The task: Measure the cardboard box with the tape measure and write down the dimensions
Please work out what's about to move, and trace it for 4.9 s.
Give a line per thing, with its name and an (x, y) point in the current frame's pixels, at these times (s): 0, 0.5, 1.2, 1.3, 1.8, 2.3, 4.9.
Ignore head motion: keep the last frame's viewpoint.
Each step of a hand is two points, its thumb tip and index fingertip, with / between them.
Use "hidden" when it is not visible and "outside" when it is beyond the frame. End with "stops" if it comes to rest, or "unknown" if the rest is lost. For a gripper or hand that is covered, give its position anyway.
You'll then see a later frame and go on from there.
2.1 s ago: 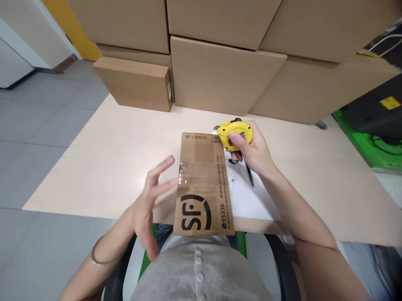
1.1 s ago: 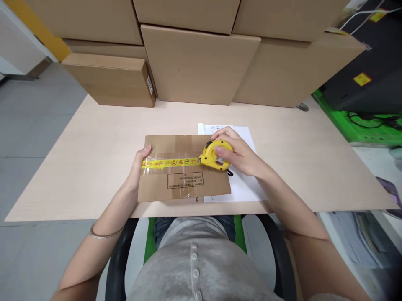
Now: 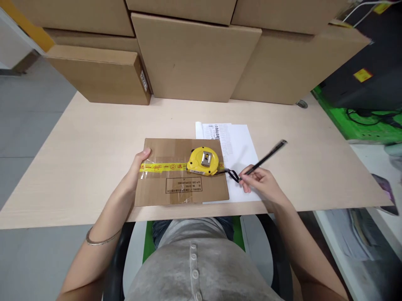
black pen: (263, 161) (258, 181) (257, 182) (257, 182) (258, 181) (259, 182) (229, 151)
right hand: (240, 172)/(240, 177) (225, 182)/(234, 185) (226, 183)/(237, 188) (225, 183)/(236, 189) (226, 182)/(237, 189) (228, 182)/(238, 188) (231, 145)/(234, 146)

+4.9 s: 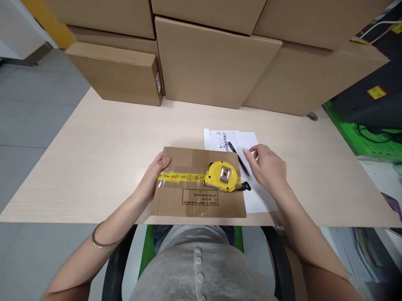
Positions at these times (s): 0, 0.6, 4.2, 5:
SF Express cardboard box: hidden (198, 185) (204, 174) (202, 166)
yellow tape measure: (222, 176) (182, 168) (161, 155) (278, 162)
right hand: (242, 153)/(244, 154) (179, 179)/(180, 153) (160, 170)/(142, 152) (269, 172)/(262, 155)

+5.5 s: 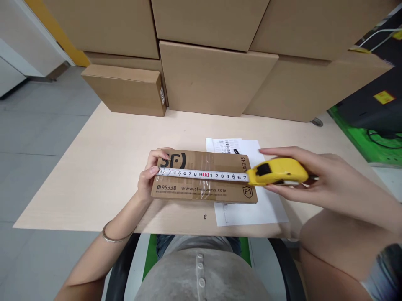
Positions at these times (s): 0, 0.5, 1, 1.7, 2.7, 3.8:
SF Express cardboard box: (203, 176) (202, 176) (202, 176) (193, 182) (204, 176) (208, 178)
yellow tape measure: (278, 172) (186, 186) (281, 180) (231, 134) (205, 157) (202, 166)
right hand: (262, 183)/(254, 159) (192, 193)/(184, 179) (269, 172)/(269, 174) (220, 136)/(223, 127) (206, 165)/(193, 145) (200, 174)/(200, 157)

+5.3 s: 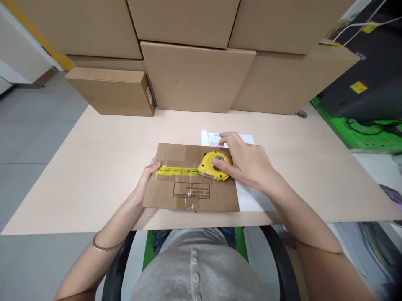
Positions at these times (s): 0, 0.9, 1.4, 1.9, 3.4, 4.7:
black pen: hidden (266, 182) (262, 188) (256, 193) (256, 192) (260, 194)
left hand: (162, 161)/(169, 161) (155, 159)/(164, 167) (162, 162)/(167, 163) (162, 162)/(167, 164) unknown
right hand: (214, 153)/(220, 145) (233, 186)/(245, 190) (228, 189)/(243, 196) (225, 193)/(236, 199) (230, 194)/(238, 198) (228, 192)/(241, 199)

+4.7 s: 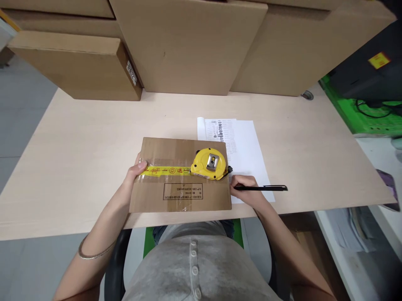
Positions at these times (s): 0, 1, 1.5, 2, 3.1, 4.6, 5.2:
SF Express cardboard box: (182, 175) (187, 177) (190, 179) (185, 181) (187, 179) (187, 175) (187, 165)
yellow tape measure: (209, 164) (209, 164) (209, 164) (199, 172) (249, 161) (259, 166) (285, 169)
black pen: (260, 188) (240, 158) (231, 164) stops
right hand: (226, 185)/(239, 192) (234, 164)/(243, 176) (243, 149)/(247, 143) (200, 185)/(193, 154) (249, 170)/(241, 152) (247, 165)/(241, 165) (262, 174)/(258, 155)

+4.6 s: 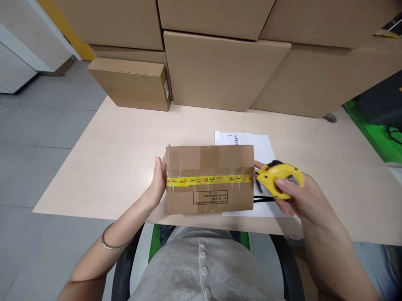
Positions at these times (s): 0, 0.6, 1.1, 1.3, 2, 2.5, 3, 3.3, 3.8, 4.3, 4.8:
SF Express cardboard box: (210, 179) (212, 170) (210, 175) (208, 168) (210, 164) (209, 166) (207, 168) (200, 179) (204, 176) (205, 180) (209, 179)
yellow tape measure: (280, 179) (311, 184) (180, 157) (226, 157) (290, 164) (238, 162) (301, 158) (264, 139) (242, 123) (212, 132) (258, 141)
left hand: (156, 155)/(183, 146) (164, 167)/(168, 139) (156, 155)/(172, 153) (164, 161)/(171, 153) (164, 159)/(170, 152) (161, 160)/(170, 151) (153, 187)/(166, 157) (188, 233)/(187, 170) (142, 164)/(179, 145) (187, 134)/(195, 133) (193, 137)/(198, 131)
right hand: (269, 177)/(261, 177) (284, 187)/(281, 168) (171, 168)/(156, 152) (213, 168)/(201, 151) (278, 171)/(272, 154) (227, 173)/(222, 155) (278, 162)/(284, 162) (259, 136)/(257, 143) (228, 134)/(234, 119) (204, 144)/(200, 126) (245, 149)/(245, 132)

